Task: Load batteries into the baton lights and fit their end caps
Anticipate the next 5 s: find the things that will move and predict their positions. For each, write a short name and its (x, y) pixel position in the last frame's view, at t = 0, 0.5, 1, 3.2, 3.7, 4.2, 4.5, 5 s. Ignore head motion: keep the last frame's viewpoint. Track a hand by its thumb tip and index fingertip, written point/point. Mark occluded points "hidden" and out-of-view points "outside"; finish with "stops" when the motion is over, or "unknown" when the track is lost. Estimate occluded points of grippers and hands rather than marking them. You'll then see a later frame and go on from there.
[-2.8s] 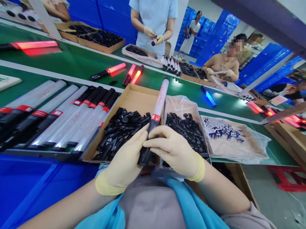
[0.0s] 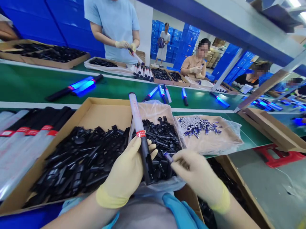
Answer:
baton light with black handle: (141, 135) (132, 136) (126, 133) hidden hidden (66, 148) (61, 157) hidden
blue battery: (169, 158) (139, 166) (129, 160) hidden hidden (17, 200) outside hidden
blue battery: hidden hidden hidden hidden (110, 202) (28, 198) (7, 218) hidden
left hand: (140, 139)/(147, 136) (130, 140)/(139, 138) (123, 141)/(135, 137) unknown
right hand: (176, 158)/(175, 160) (143, 171)/(147, 176) (131, 180)/(129, 168) (201, 138)/(201, 136) (119, 186)/(122, 193) (113, 138)/(110, 138) (113, 135)/(119, 132) (63, 178)/(76, 161)

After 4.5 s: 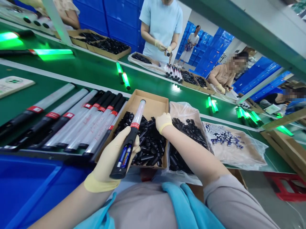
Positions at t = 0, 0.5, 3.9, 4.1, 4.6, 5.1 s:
baton light with black handle: (134, 130) hidden (253, 115) stops
baton light with black handle: (35, 110) (35, 110) hidden (199, 134) (188, 128) (183, 128)
blue battery: hidden hidden hidden (218, 143) (184, 156) (184, 150)
right hand: (154, 123)/(157, 121) (156, 143)/(157, 135) (219, 145)/(221, 144) (216, 146)/(214, 143) (184, 159)/(184, 155) (187, 158)/(182, 154)

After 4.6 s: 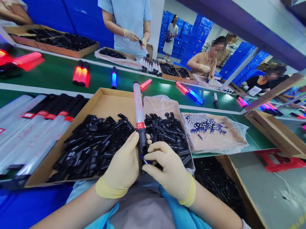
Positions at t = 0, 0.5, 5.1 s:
blue battery: (145, 161) (140, 155) hidden
left hand: (143, 133)/(147, 132) (135, 134)/(144, 131) unknown
right hand: (144, 165)/(143, 161) (142, 165)/(138, 160) (34, 149)/(45, 148)

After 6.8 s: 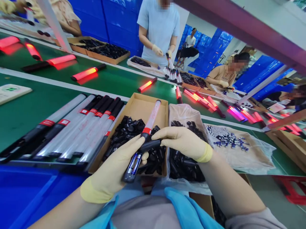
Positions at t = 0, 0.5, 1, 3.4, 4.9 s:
baton light with black handle: (146, 134) (150, 132) (155, 131) (224, 104) hidden
baton light with black handle: (47, 123) (47, 123) (47, 123) (179, 132) (175, 137)
black plastic battery cover: (150, 146) (152, 160) (151, 159) hidden hidden
blue battery: hidden hidden hidden (214, 148) (185, 164)
right hand: (161, 143)/(153, 140) (159, 149)/(155, 150) (153, 154)/(152, 145) (219, 153)/(214, 146) (217, 144)/(214, 144)

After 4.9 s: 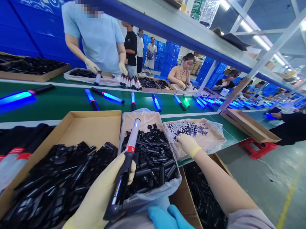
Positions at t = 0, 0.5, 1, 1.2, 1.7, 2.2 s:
baton light with black handle: (129, 153) (126, 152) (123, 152) (125, 155) (128, 161) (26, 206)
blue battery: (116, 192) (109, 187) (101, 182) (104, 188) (118, 196) outside
blue battery: hidden hidden hidden hidden (154, 162) (67, 227)
right hand: (178, 142)/(176, 143) (122, 197)/(124, 196) (180, 140)/(177, 141) (176, 142)/(176, 142) (158, 160)/(153, 161) (79, 219)/(57, 226)

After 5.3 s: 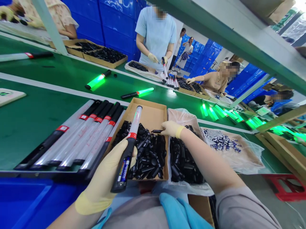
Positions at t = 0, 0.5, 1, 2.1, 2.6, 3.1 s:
baton light with black handle: hidden hidden hidden (142, 141) (136, 142) (145, 141)
blue battery: hidden hidden hidden (135, 171) (129, 173) hidden
black plastic battery cover: (157, 132) (177, 134) hidden hidden hidden hidden
right hand: (159, 133)/(160, 131) (179, 139)/(173, 133) (157, 133)/(153, 134) (167, 140)/(163, 141) (165, 138)/(163, 137) (151, 164)/(144, 157)

